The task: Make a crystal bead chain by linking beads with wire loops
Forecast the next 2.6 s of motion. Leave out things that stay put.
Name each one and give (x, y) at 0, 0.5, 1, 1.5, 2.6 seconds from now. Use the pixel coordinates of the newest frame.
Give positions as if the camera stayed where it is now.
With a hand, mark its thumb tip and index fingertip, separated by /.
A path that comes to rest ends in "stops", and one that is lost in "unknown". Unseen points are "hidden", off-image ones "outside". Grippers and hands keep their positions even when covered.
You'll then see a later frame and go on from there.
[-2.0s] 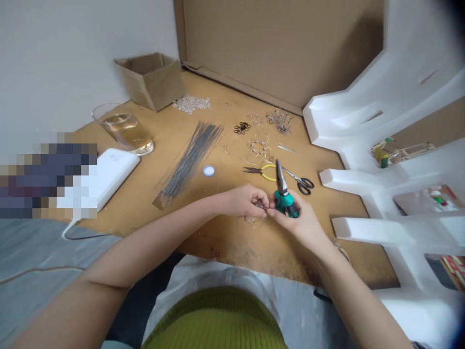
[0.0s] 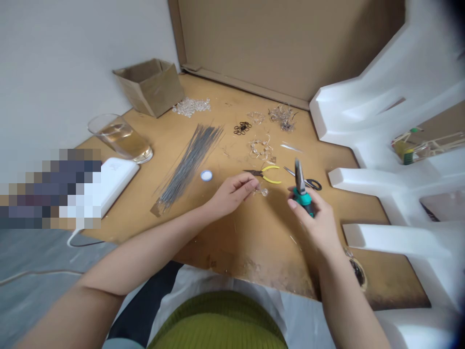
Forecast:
green-handled long-nose pliers: (302, 194) (306, 210) (304, 210) (303, 213) (317, 210)
right hand: (291, 204)/(291, 193) (314, 218)/(312, 202) (315, 219)/(314, 202) (312, 223)/(319, 215) (321, 222)/(327, 208)

